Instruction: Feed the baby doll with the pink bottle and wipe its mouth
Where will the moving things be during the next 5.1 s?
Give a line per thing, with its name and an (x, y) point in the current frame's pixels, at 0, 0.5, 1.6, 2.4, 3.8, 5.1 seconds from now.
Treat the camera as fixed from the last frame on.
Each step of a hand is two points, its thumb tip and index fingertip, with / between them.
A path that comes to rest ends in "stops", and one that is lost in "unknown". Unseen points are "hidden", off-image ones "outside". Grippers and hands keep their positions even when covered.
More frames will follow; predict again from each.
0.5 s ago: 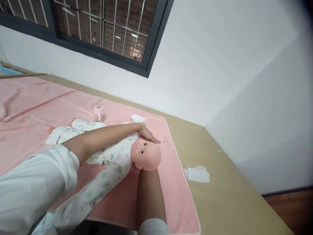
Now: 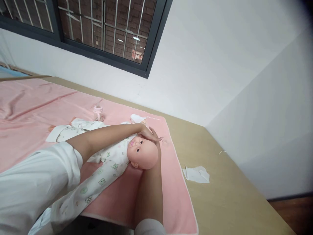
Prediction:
white tissue: (138, 118) (138, 118) hidden (158, 126) (112, 132) (131, 144)

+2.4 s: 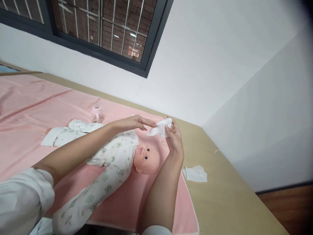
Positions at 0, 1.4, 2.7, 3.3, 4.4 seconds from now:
white tissue: (161, 128) (118, 137) (134, 147) stops
left hand: (143, 130)/(158, 128) (133, 137)/(132, 138) (133, 145)/(132, 145) (134, 143)/(136, 146) (130, 143)/(140, 148)
right hand: (165, 125)/(168, 118) (156, 121)/(157, 115) (151, 134)/(151, 133) stops

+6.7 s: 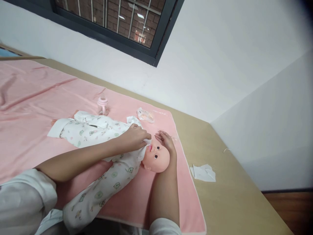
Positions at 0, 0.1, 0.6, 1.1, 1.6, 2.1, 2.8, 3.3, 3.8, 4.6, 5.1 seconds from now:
white tissue: (145, 146) (145, 146) (146, 146) (146, 146) (147, 147) (146, 139) (146, 126) (157, 121) (145, 109) (147, 114) (147, 114)
left hand: (144, 142)/(145, 143) (145, 142)/(146, 143) (146, 140)/(149, 144) (144, 138)/(152, 144) (146, 142)/(153, 147) (143, 134)/(152, 132) (143, 129)/(145, 114) (102, 94)/(98, 87) (95, 101)/(96, 92) (100, 109)/(105, 95) (105, 111)/(106, 101)
right hand: (162, 130)/(160, 129) (162, 130)/(160, 129) (160, 131)/(161, 131) (160, 131)/(160, 131) (160, 130)/(160, 130) (164, 130)/(163, 128) (153, 121)/(148, 119) (160, 118)/(158, 112) (149, 111)/(148, 106) (172, 120)/(171, 118) (171, 136)/(177, 132)

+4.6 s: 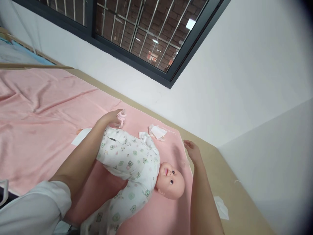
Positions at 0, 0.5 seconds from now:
right hand: (185, 144)/(182, 141) (181, 159)/(187, 156)

